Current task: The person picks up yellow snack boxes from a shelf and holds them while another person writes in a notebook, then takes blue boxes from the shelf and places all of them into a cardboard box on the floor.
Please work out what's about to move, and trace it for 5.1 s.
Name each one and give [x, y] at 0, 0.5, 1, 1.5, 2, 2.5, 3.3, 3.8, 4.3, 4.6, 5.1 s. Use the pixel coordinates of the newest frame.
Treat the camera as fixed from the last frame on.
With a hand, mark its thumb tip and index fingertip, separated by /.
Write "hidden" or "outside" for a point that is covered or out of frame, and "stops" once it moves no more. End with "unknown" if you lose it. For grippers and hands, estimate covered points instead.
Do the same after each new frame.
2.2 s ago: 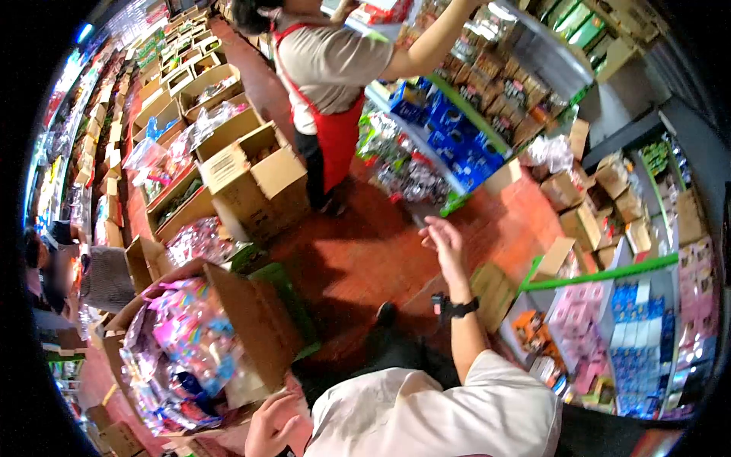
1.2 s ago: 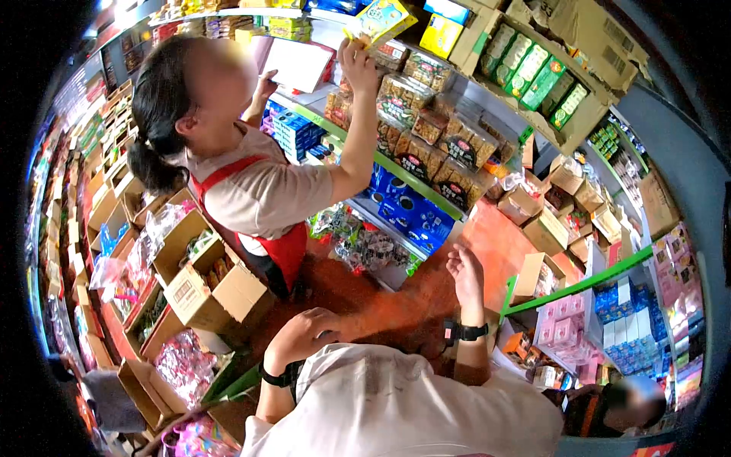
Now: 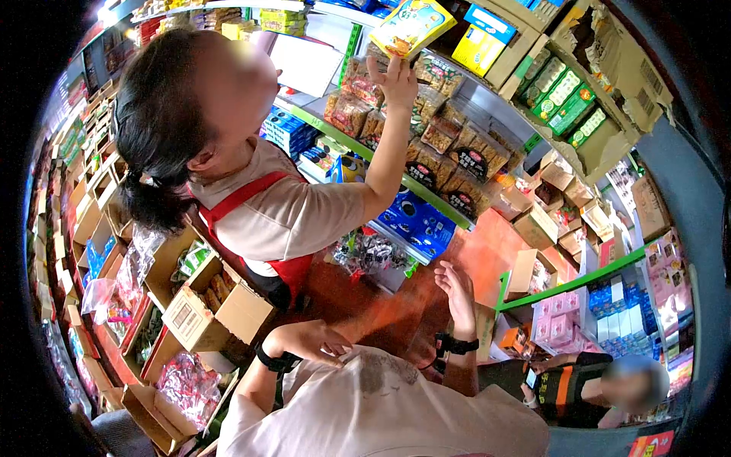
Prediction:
cardboard box with torn flap and orange snack packs: [617, 66] [617, 66] [617, 66] [617, 66] [617, 66] [617, 66] [617, 66] [617, 66] [638, 101] [644, 104] [644, 106]
left hand: [340, 365]/[345, 354] [333, 369]/[344, 350] [331, 364]/[342, 348] [336, 354]/[353, 340] [342, 353]/[362, 342] [345, 356]/[363, 343] [347, 358]/[362, 346] [345, 355]/[361, 344] [387, 349]/[407, 339] [421, 350]/[441, 337] [441, 346]/[458, 334]
right hand: [450, 266]/[443, 262] [445, 270]/[436, 265] [525, 276]/[529, 255] unknown

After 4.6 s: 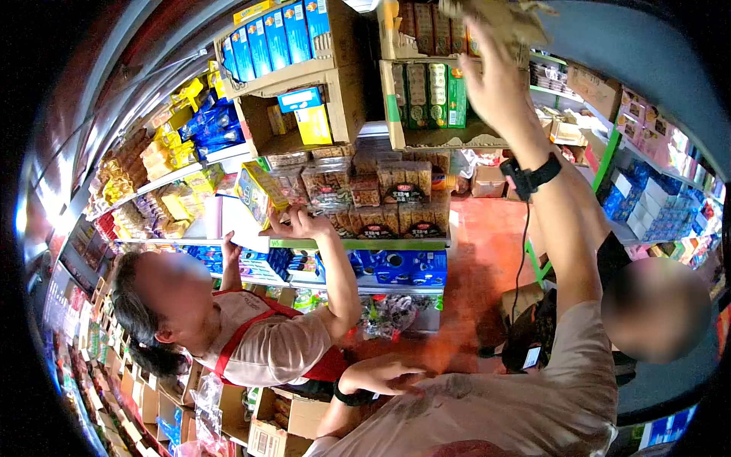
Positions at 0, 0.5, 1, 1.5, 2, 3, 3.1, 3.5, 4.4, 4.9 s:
cardboard box with torn flap and orange snack packs: [451, 29] [460, 27] [467, 30] [458, 31] [429, 37] [473, 33] [470, 32] [461, 27] stops
left hand: [417, 393]/[435, 371] [432, 382]/[448, 362] [441, 378]/[457, 361] [441, 385]/[456, 367] [423, 396]/[441, 373] [416, 403]/[428, 386] [415, 403]/[427, 387] [411, 401]/[427, 380] [423, 383]/[439, 369] [433, 383]/[446, 369]
right hand: [466, 47]/[472, 7] [506, 1]/outside outside outside [375, 79]/[372, 65] [344, 91]/[340, 66] [348, 78]/[346, 53] [443, 1]/[422, 13] outside outside

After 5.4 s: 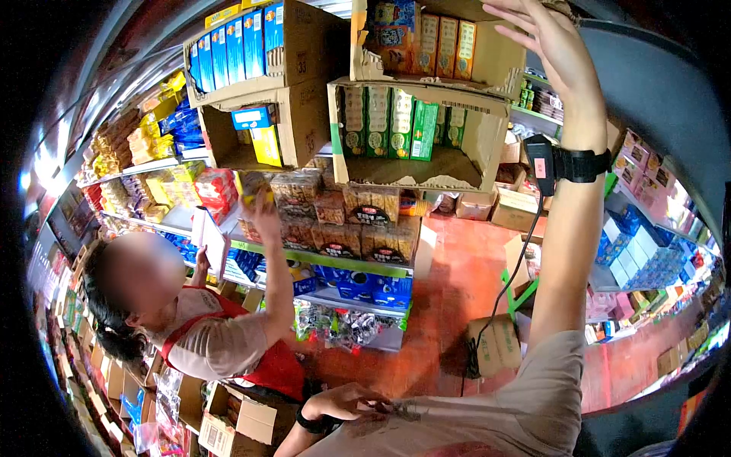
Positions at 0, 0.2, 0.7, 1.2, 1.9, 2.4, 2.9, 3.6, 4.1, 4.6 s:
cardboard box with torn flap and orange snack packs: [436, 43] [440, 46] [441, 49] [448, 51] [305, 75] stops
left hand: [369, 416]/[390, 398] [382, 414]/[400, 399] [395, 408]/[406, 396] [406, 403]/[416, 392] [405, 406]/[418, 390] [382, 409]/[398, 395] [319, 409]/[333, 398] [287, 405]/[302, 397] [288, 404]/[300, 396] [291, 406]/[308, 398]
right hand: outside outside outside outside/[489, 7] [527, 60]/[502, 53] [403, 201]/[395, 185] [288, 264]/[270, 235] [258, 193]/[254, 157] [262, 201]/[254, 162] [271, 214]/[258, 171]

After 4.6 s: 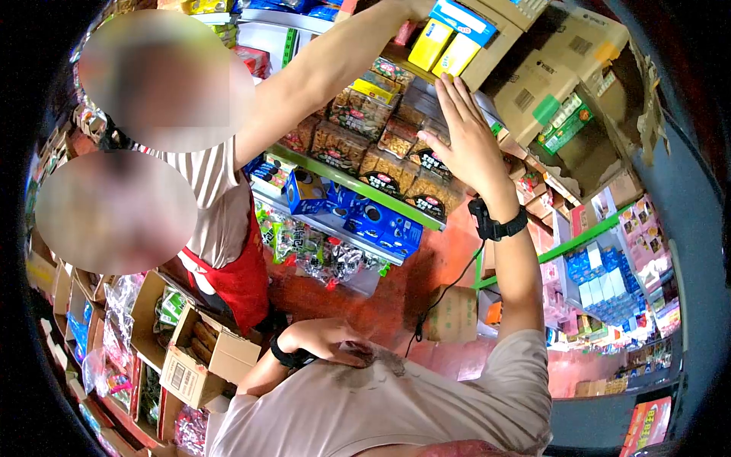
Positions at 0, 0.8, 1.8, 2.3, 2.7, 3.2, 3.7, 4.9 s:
left hand: [362, 365]/[375, 352] [363, 364]/[376, 351] [627, 140]/[631, 139] [481, 367]/[490, 349] [483, 350]/[486, 338] [611, 132]/[616, 122] [447, 339]/[458, 323] [444, 343]/[447, 331]
right hand: [420, 127]/[438, 75] [420, 132]/[434, 87] [642, 186]/[645, 170] [636, 185]/[651, 185] [642, 158]/[660, 157] [646, 157]/[645, 148] [644, 156]/[640, 148] [628, 165]/[617, 151]

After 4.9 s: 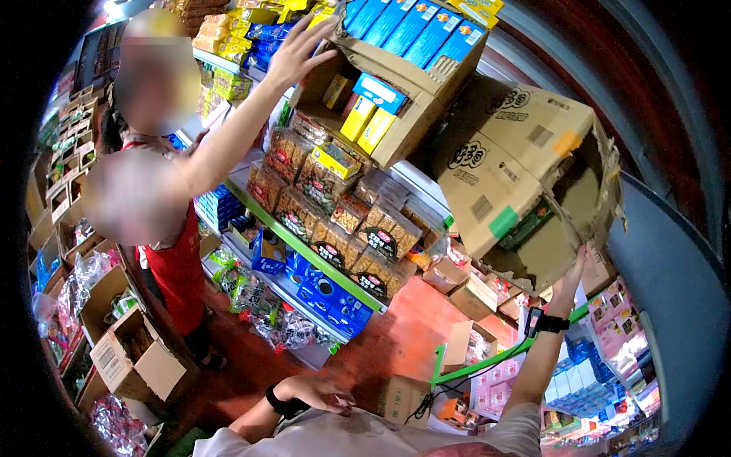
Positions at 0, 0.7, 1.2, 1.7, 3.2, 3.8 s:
cardboard box with torn flap and orange snack packs: [560, 149] [560, 149] [555, 161] [553, 163] [563, 157] [539, 152]
cardboard box with green tape and green snack packs: [516, 219] [516, 219] [518, 228] [515, 225] [516, 217] [493, 210]
left hand: [345, 412]/[355, 403] [427, 308]/[430, 253] [487, 238]/[479, 186] [487, 231]/[479, 185] [484, 215]/[478, 170] [446, 197]/[436, 167]
right hand: [584, 238]/[572, 227] [581, 234]/[573, 225] [572, 239]/[560, 229] [575, 241]/[564, 228] [583, 232]/[570, 222] [595, 195]/[619, 187]

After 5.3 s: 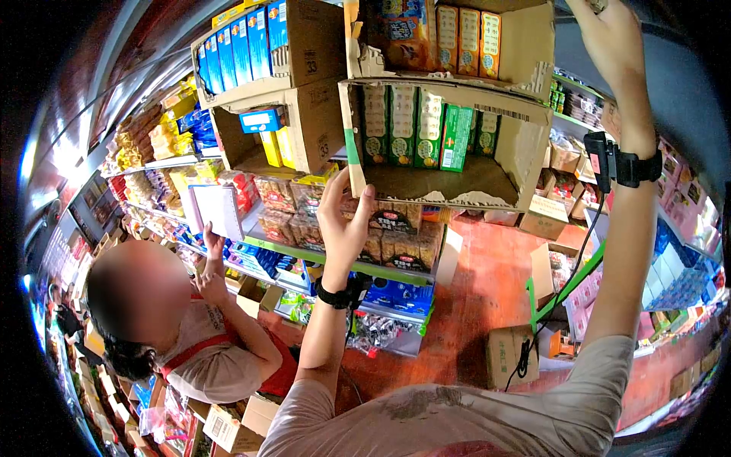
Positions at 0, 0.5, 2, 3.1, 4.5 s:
cardboard box with torn flap and orange snack packs: [451, 43] [454, 28] [454, 28] [454, 28] hidden
left hand: [368, 183]/[355, 167] [371, 190]/[354, 171] [359, 244]/[353, 223] [359, 317]/[357, 308] [343, 399]/[346, 388]
right hand: outside [569, 85]/[559, 28] unknown

